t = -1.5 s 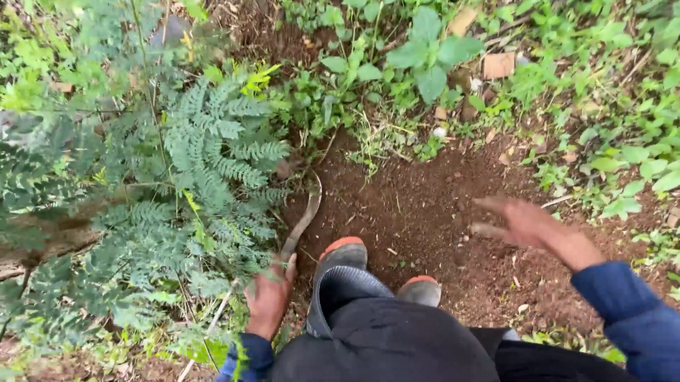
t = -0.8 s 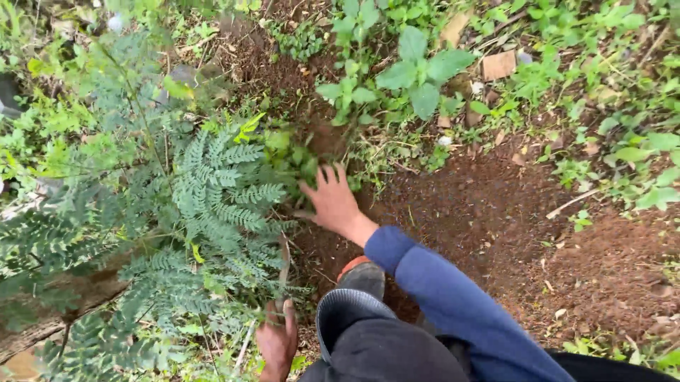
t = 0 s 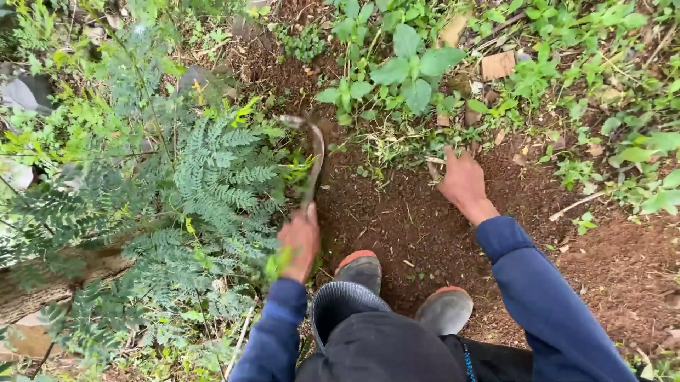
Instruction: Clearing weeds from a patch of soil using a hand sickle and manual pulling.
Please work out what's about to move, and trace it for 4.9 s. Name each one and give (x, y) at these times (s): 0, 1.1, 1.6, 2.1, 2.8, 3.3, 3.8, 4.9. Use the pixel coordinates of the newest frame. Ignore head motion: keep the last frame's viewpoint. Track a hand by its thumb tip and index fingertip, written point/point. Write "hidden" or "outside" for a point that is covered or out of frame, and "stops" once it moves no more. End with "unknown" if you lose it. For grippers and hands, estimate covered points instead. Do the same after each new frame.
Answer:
curved hand sickle: (313, 178) (177, 341) (197, 279) (207, 296) (232, 341) (167, 354) (193, 311) (211, 289)
bunch of feathery-leaved branches: (223, 170) (223, 170) (312, 204) (310, 196) (312, 179) (266, 206) (279, 227) (314, 183)
left hand: (319, 209)/(308, 227) outside/(191, 379) (231, 303)/(229, 319) (237, 339)/(216, 317) outside outside (221, 349)/(223, 364) (242, 329)/(226, 321)
right hand: (439, 178)/(446, 150) (167, 292)/(153, 284) (265, 240)/(271, 236) (253, 248)/(262, 238) (282, 252)/(292, 238) (232, 261)/(195, 294) (282, 231)/(269, 238) (265, 205)/(287, 189)

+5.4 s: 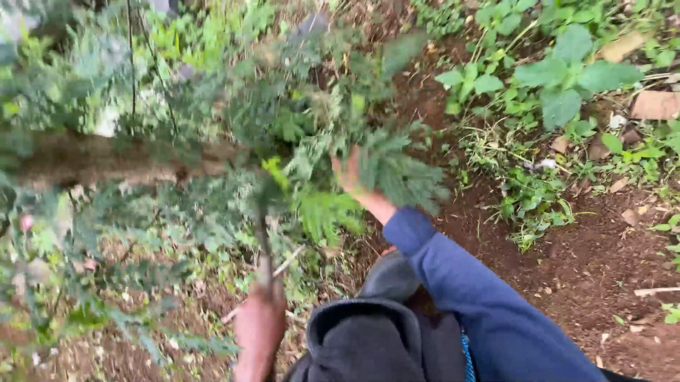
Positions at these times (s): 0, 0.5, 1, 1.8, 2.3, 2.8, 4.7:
curved hand sickle: (262, 239) (252, 159) (300, 190) (286, 206) (277, 223) (341, 133) (452, 228)
bunch of feathery-leaved branches: (372, 159) (447, 109) (455, 109) (434, 154) (384, 136) (584, 102) outside
left hand: (267, 283)/(271, 271) (284, 216)/(268, 202) (313, 203)/(308, 212) (297, 227)/(290, 232) (295, 239)/(297, 249) (349, 185)/(344, 176) (407, 247)/(386, 238)
right hand: (364, 163)/(363, 158) (397, 122)/(416, 116) (354, 108)/(332, 89) (383, 138)/(367, 146) (382, 140)/(383, 142) (643, 83)/(608, 42) (646, 223)/(644, 223)

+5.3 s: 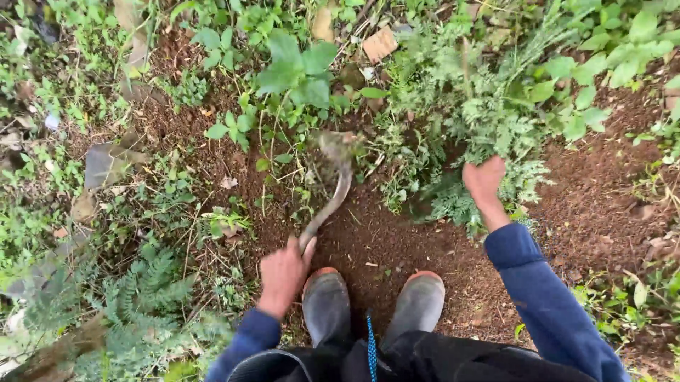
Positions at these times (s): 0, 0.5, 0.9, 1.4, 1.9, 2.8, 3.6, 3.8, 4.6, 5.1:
curved hand sickle: (331, 206) (320, 226) (283, 232) (321, 233) (359, 233) (311, 159) (304, 193) (290, 211) (268, 252) (227, 242)
bunch of feathery-leaved branches: (483, 117) (427, 120) (367, 151) (660, 238) (679, 316) (590, 307) stops
large broad-leaved weed: (297, 70) (297, 70) (297, 70) (297, 70) (297, 70) (297, 70) (274, 169) (299, 141) (355, 112) (364, 111)
left hand: (315, 248)/(295, 249) (304, 274)/(294, 284) (285, 276)/(287, 286) (338, 239)/(333, 243) (323, 273)/(305, 273) (302, 194)/(294, 211) (305, 214)/(292, 234) (296, 234)/(285, 253) (286, 299)/(270, 323) (256, 278)/(252, 302)
right hand: (470, 170)/(485, 157) (438, 150)/(459, 131) (373, 195)/(366, 157) (588, 281)/(595, 277) (620, 308)/(664, 320) (428, 219)/(439, 189) (426, 219)/(439, 186) (428, 219)/(438, 188) (264, 147)/(262, 137) (300, 188)/(276, 182)

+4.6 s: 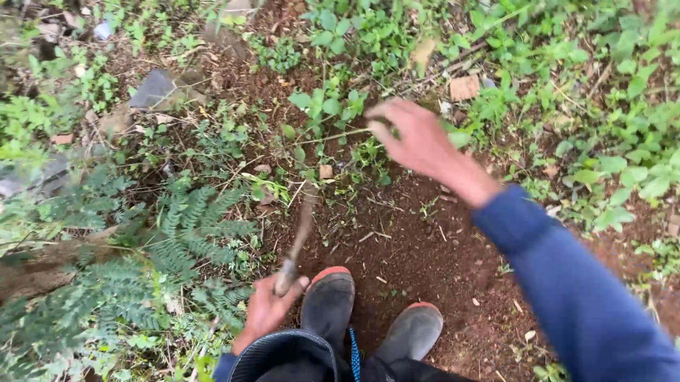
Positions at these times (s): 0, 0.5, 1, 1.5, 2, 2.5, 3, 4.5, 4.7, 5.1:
curved hand sickle: (303, 231) (264, 208) (305, 207) (284, 197) (364, 220) (334, 218) (375, 233) (387, 202) (367, 209) (357, 216)
large broad-leaved weed: (441, 133) (437, 137) (440, 151) (402, 202) (464, 190) (466, 186) (462, 192) (465, 203) (462, 204) (464, 197)
left hand: (306, 282)/(283, 300) (280, 253)/(268, 275) (296, 256)/(280, 260) (281, 250)/(273, 260) (333, 253)/(305, 255) (303, 263)/(293, 260) (337, 266)/(314, 276) (358, 231)/(332, 236) (346, 235)/(322, 242) (335, 247)/(315, 246)
right hand: (367, 131)/(362, 122) (348, 183)/(328, 170) (393, 164)/(400, 148) (345, 215)/(352, 198) (429, 218)/(442, 203) (426, 215)/(441, 201) (426, 214)/(441, 196) (440, 220)/(449, 208) stops

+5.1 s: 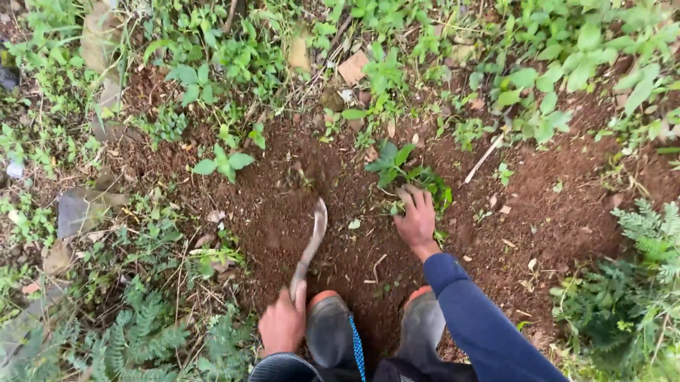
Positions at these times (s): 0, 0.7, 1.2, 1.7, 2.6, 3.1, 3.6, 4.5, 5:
curved hand sickle: (314, 242) (241, 251) (251, 240) (264, 239) (339, 227) (355, 273) (238, 243) (266, 235) (253, 229)
large broad-leaved weed: (406, 175) (319, 156) (349, 244) (364, 181) (425, 202) (396, 184) (335, 245) (405, 222) (541, 258)
left hand: (304, 284)/(289, 289) (255, 309)/(269, 324) (262, 296)/(266, 310) (273, 298)/(273, 307) (319, 269)/(306, 289) (310, 322)/(296, 351) (255, 298)/(269, 315) (273, 285)/(279, 305) unknown
right hand: (396, 205)/(398, 190) (278, 182)/(304, 151) (342, 256)/(324, 249) (323, 200)/(347, 174) (402, 223)/(411, 201) (366, 188)/(376, 168) (310, 272)/(311, 253) (359, 265)/(371, 209) (549, 282)/(534, 272)

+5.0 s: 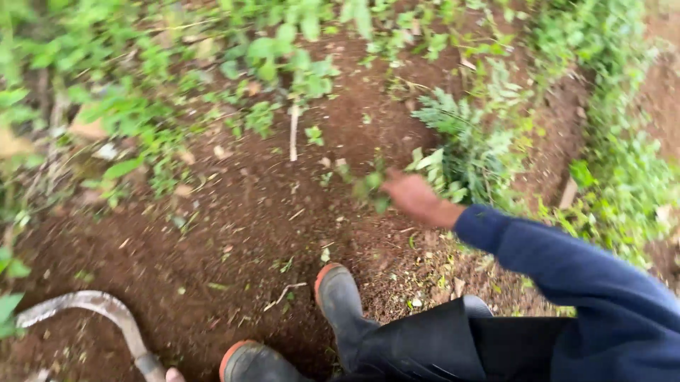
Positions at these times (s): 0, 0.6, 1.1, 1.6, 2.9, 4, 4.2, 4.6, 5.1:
curved hand sickle: (98, 348) (82, 350) outside outside outside outside outside outside outside
large broad-leaved weed: (382, 183) (485, 154) (435, 178) stops
small pointed-leaf weed: (6, 313) (6, 313) (6, 313) outside outside hidden hidden hidden hidden
right hand: (399, 197)/(386, 196) (470, 185)/(472, 171) (182, 250)/(163, 228) (38, 320)/(3, 322) (34, 280)/outside (96, 194)/(104, 195) (91, 180)/(72, 168) (133, 123)/(123, 101) (179, 131)/(198, 142)

